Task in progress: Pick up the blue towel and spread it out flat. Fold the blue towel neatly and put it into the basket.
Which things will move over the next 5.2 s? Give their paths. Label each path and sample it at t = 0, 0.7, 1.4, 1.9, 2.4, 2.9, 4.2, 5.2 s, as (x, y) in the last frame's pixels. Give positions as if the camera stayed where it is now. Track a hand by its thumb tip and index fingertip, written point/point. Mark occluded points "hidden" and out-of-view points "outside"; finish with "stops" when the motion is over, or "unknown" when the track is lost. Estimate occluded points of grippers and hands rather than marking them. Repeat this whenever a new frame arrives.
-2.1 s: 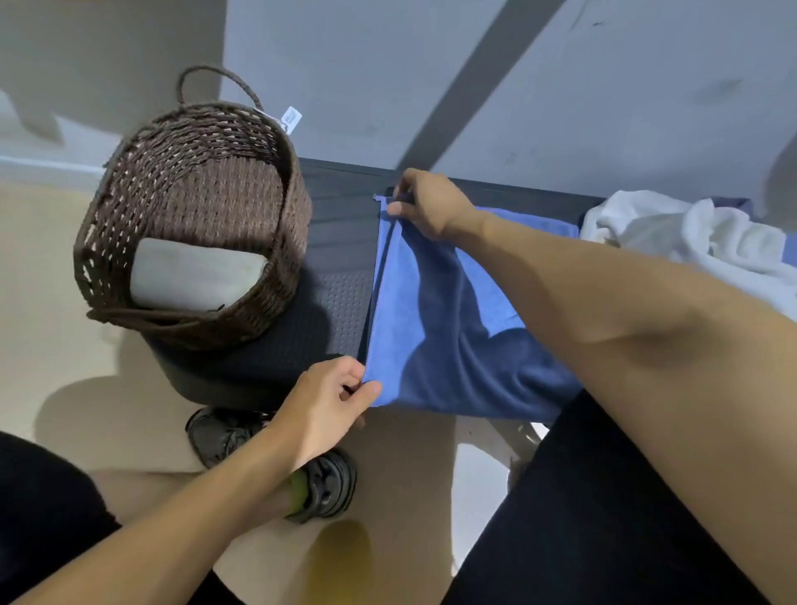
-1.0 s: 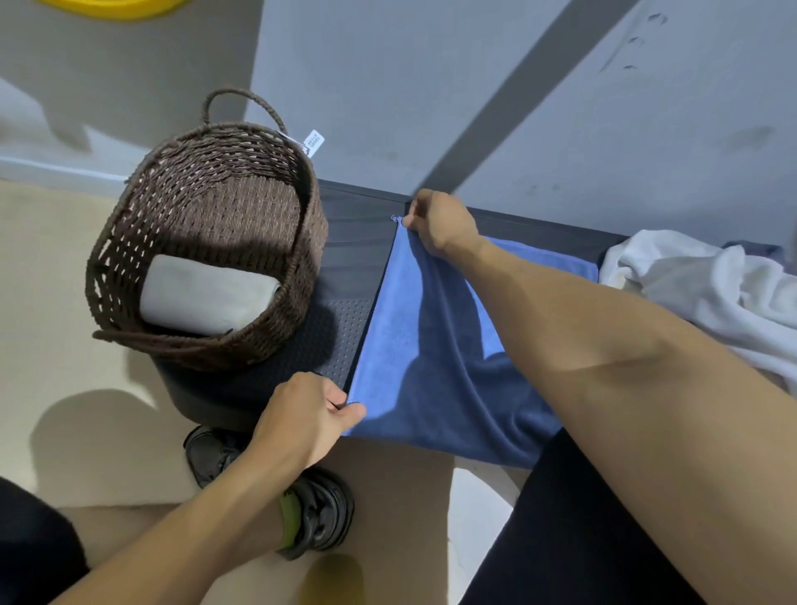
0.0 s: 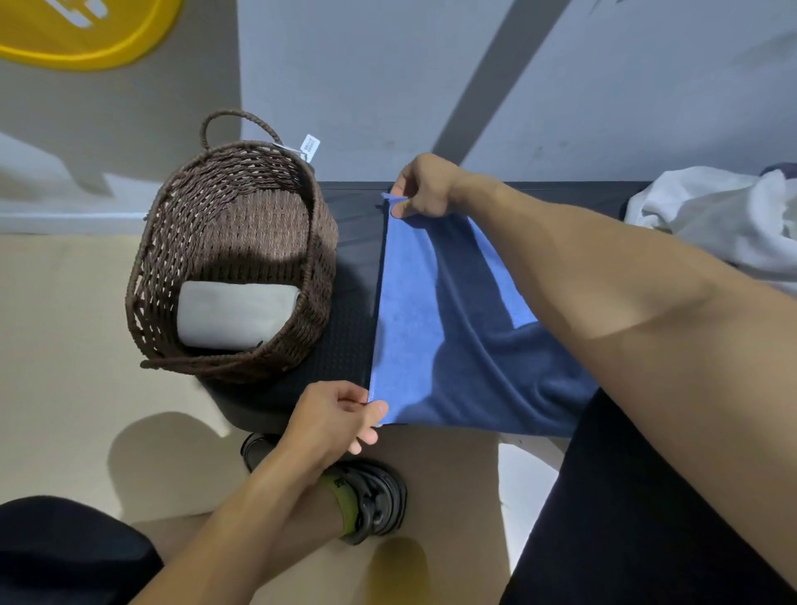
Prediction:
left hand: (383, 404)/(369, 400) (417, 313)/(404, 309) (400, 262)/(404, 215) (399, 228)/(407, 201) (394, 207)/(396, 210) (390, 210)/(380, 207) (546, 372)/(543, 311) (467, 442)/(470, 396)
right hand: (399, 215)/(402, 209) (503, 232)/(511, 227) (552, 243)/(566, 255) (563, 205)/(576, 224) (571, 209)/(585, 234) (564, 223)/(598, 253) (591, 406)/(609, 407) (501, 419)/(500, 385)

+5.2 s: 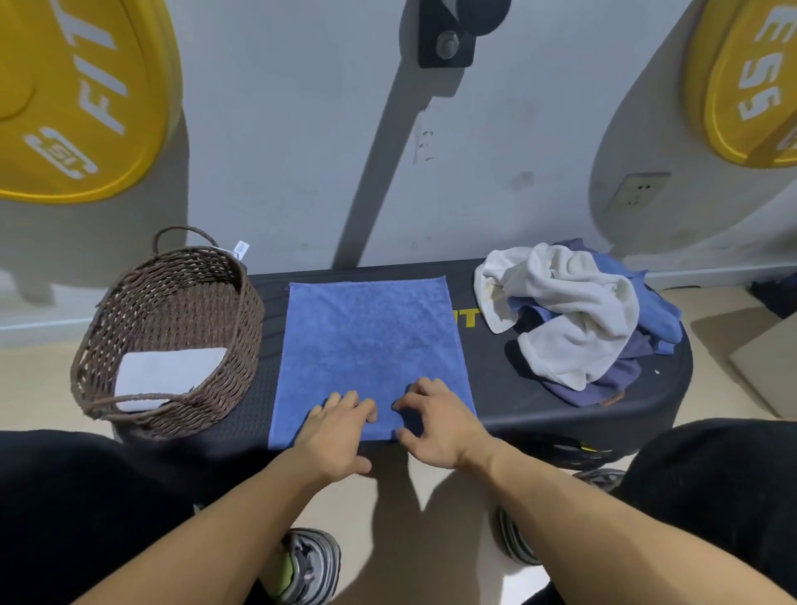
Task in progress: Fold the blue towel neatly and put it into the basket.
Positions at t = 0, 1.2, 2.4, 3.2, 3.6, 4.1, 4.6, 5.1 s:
blue towel: (370, 355) (380, 363) (381, 351) (384, 351) (384, 351) (387, 386) stops
left hand: (373, 457)/(372, 418) (310, 408)/(295, 408) (299, 319)/(300, 321) (307, 340)/(292, 344) (299, 377)/(286, 371) (295, 396)/(281, 409) (290, 379)/(276, 373) (374, 388)/(365, 350)
right hand: (394, 428)/(395, 405) (407, 441)/(438, 419) (448, 320)/(447, 338) (445, 350)/(459, 355) (456, 381)/(464, 374) (470, 393)/(480, 397) (470, 353)/(477, 363) (463, 341)/(475, 355)

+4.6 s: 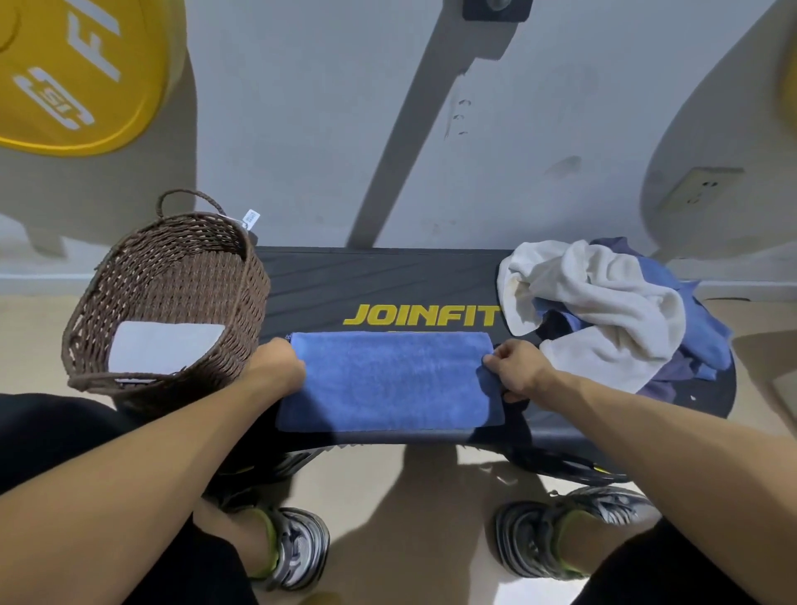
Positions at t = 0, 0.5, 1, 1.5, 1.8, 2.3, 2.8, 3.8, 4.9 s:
blue towel: (391, 380) (397, 381) (386, 381) (389, 377) (432, 379) (423, 384) (392, 382) (387, 381) (448, 403)
left hand: (290, 364)/(276, 355) (377, 383)/(371, 341) (405, 386)/(399, 344) (401, 383)/(392, 339) (409, 392)/(391, 348) (411, 355)/(411, 363) (381, 380)/(386, 369) (370, 404)/(353, 398) (405, 380)/(409, 380)
right hand: (484, 356)/(491, 367) (479, 342)/(489, 358) (456, 374)/(477, 378) (463, 344)/(470, 362) (516, 347)/(528, 357) (452, 330)/(468, 330) (422, 374)/(422, 334) (407, 410)/(403, 348) (501, 360)/(505, 348)

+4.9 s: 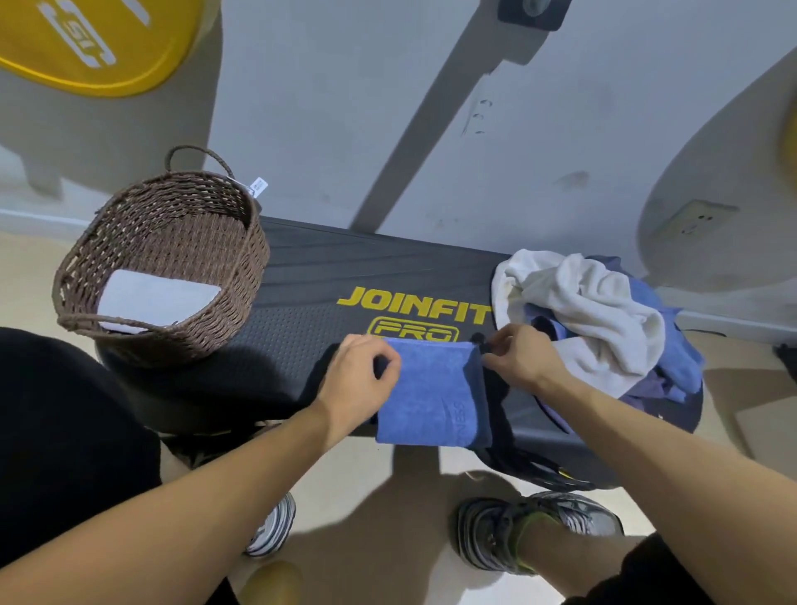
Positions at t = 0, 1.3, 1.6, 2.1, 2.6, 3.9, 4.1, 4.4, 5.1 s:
blue towel: (430, 392) (430, 373) (424, 376) (420, 381) (423, 380) (447, 342) (398, 309) (351, 263) (254, 253)
left hand: (391, 363)/(396, 364) (410, 380)/(390, 373) (395, 353)/(374, 374) (399, 356)/(376, 365) (402, 348)/(375, 362) (488, 306)/(474, 295) (433, 260)/(414, 251) (309, 183)/(291, 189) (151, 206)/(140, 202)
right hand: (486, 357)/(491, 347) (460, 383)/(472, 382) (461, 360)/(465, 367) (464, 352)/(473, 376) (457, 370)/(465, 380) (433, 350)/(433, 313) (384, 333)/(388, 314) (298, 277)/(326, 285) (193, 225)/(207, 199)

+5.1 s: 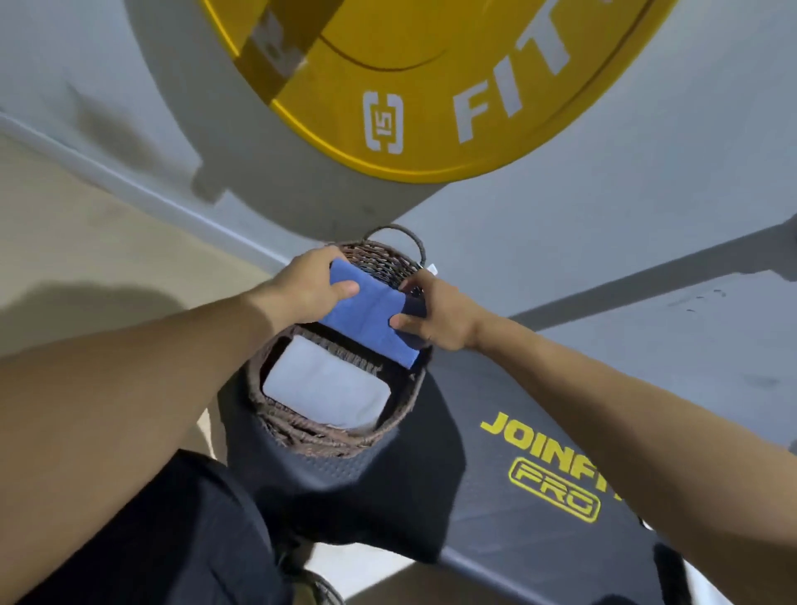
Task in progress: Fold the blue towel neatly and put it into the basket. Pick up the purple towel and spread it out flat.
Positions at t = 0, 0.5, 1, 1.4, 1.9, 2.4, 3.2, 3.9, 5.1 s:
blue towel: (371, 314) (357, 342) (353, 340) (354, 343) (373, 339) stops
white towel: (694, 498) (694, 498) (694, 498) (694, 498) (694, 498) (649, 522) (633, 517) (627, 498) (683, 574)
second blue towel: outside outside outside outside outside outside outside (782, 551) (782, 551)
left hand: (354, 284)/(343, 274) (342, 314)/(336, 300) (335, 361)/(350, 325) (339, 362)/(350, 326) (593, 414)/(588, 410) outside outside/(794, 546) (747, 550)/(728, 502) outside
right hand: (393, 320)/(405, 291) (374, 346)/(372, 312) (361, 362)/(368, 319) (373, 387)/(376, 333) (720, 495)/(711, 468) outside (790, 540)/(781, 523) outside outside

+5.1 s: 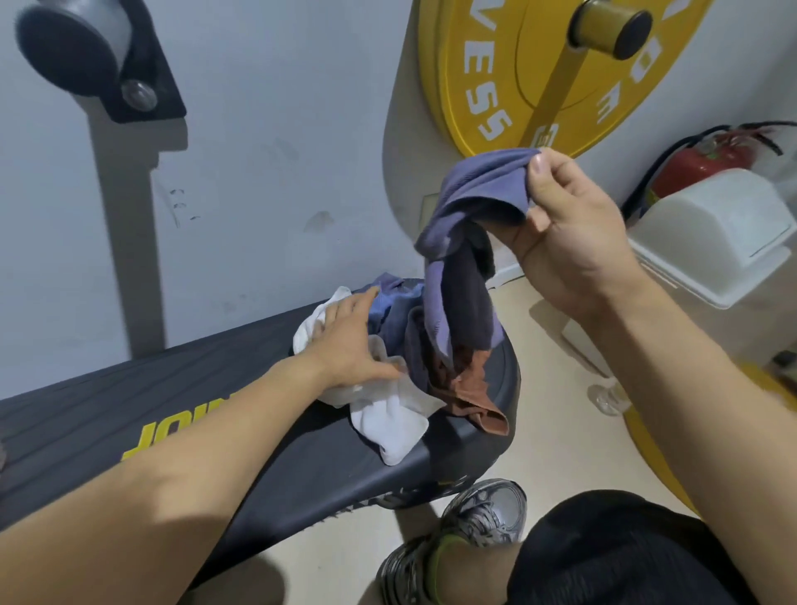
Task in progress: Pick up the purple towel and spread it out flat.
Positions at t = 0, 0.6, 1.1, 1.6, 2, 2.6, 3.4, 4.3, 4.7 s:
purple towel: (461, 256) (261, 295) (155, 363) (108, 441) (88, 415) (101, 483) (78, 471) (54, 478) (96, 473)
left hand: (408, 370)/(378, 288) (241, 228)/(238, 246) (44, 347)/(50, 361) (2, 339)/(2, 392) outside (16, 437)/(21, 448) (32, 360)/(18, 361) (62, 353)/(49, 332) (66, 403)/(96, 369)
right hand: (529, 164)/(508, 161) (346, 345)/(359, 336) (207, 284)/(215, 282) (219, 389)/(228, 380) (148, 306)/(176, 321) (186, 445)/(200, 438) (155, 452)/(156, 441) (117, 424)/(129, 404) (169, 423)/(165, 421)

